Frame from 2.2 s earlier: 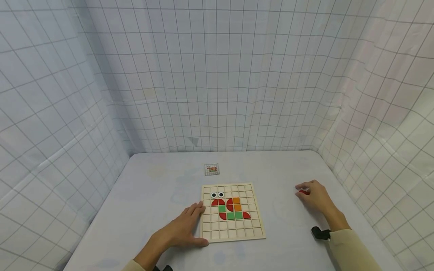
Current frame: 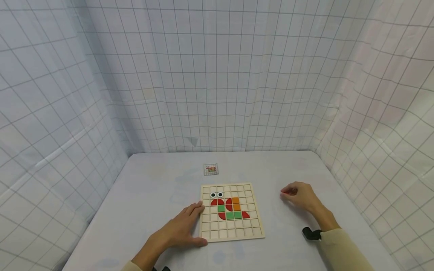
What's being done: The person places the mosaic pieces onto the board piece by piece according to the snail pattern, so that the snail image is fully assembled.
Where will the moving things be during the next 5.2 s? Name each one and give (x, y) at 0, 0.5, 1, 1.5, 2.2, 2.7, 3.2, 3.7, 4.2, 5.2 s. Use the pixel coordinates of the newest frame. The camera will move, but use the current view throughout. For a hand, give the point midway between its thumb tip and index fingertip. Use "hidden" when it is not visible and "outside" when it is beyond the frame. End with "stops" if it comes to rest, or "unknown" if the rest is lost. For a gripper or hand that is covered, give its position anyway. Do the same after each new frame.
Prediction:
red quarter-circle mosaic piece: (283, 193) (271, 196) (256, 193) (245, 197) (243, 200) stops
right hand: (274, 195) (263, 196) (248, 194) (237, 196) (235, 199) (235, 199) (239, 197) (260, 189) (284, 191) (296, 196)

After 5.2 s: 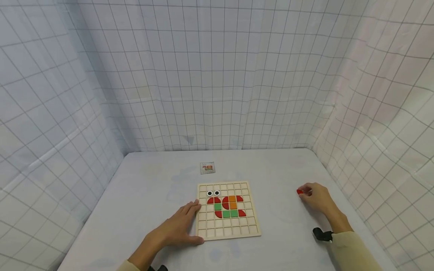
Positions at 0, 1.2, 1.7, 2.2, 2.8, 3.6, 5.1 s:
red quarter-circle mosaic piece: (300, 191) (289, 190) (278, 194) (263, 199) (249, 202) (244, 205) hidden
right hand: (292, 194) (279, 192) (269, 197) (256, 200) (242, 204) (237, 207) unknown

